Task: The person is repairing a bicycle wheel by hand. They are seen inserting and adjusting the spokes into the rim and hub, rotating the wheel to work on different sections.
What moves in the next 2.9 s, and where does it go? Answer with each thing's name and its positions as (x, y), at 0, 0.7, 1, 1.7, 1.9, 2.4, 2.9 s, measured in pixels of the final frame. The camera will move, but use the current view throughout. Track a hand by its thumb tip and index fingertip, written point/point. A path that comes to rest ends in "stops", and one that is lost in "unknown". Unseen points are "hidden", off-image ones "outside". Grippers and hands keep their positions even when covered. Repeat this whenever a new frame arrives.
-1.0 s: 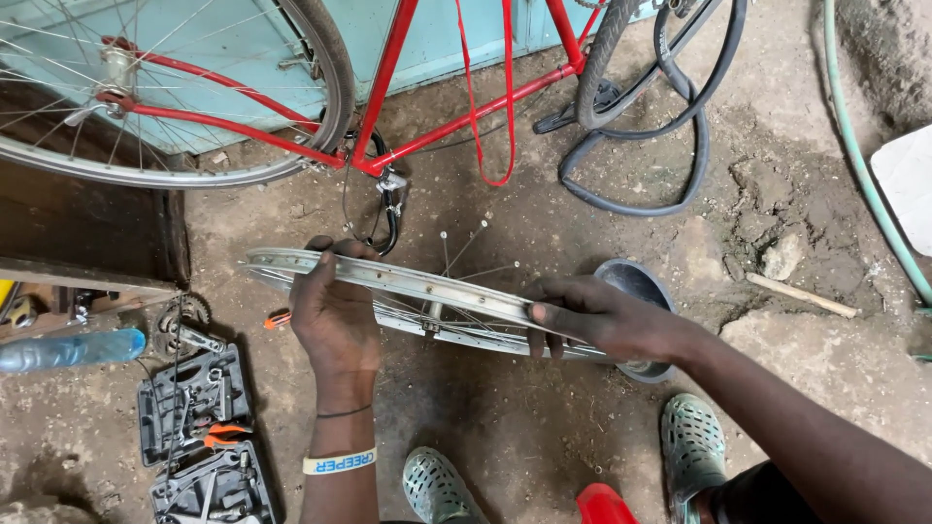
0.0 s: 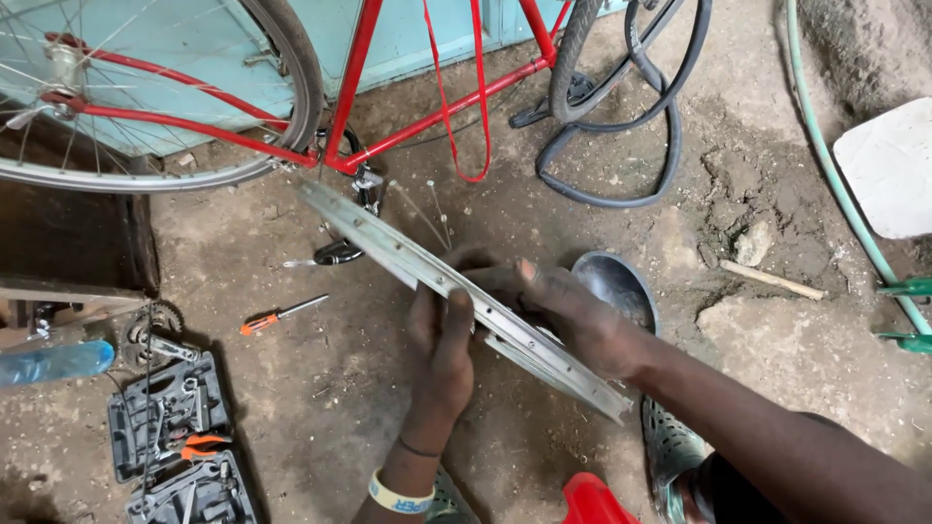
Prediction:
silver bicycle wheel with loose spokes: (463, 298) (399, 313) (386, 296) (472, 298) (455, 300) (382, 320) (408, 320)
left hand: (453, 289)/(474, 256) (312, 245)/(356, 260) (297, 242)/(332, 256) (477, 358)/(463, 353) (408, 303)/(393, 282) (355, 313)/(372, 283) (318, 305)/(310, 285)
right hand: (531, 242)/(461, 272) (508, 402)/(487, 412) (504, 378)/(493, 380) (524, 291)/(524, 240) (516, 299)/(513, 284) (537, 333)/(523, 294) (508, 267)/(554, 274)

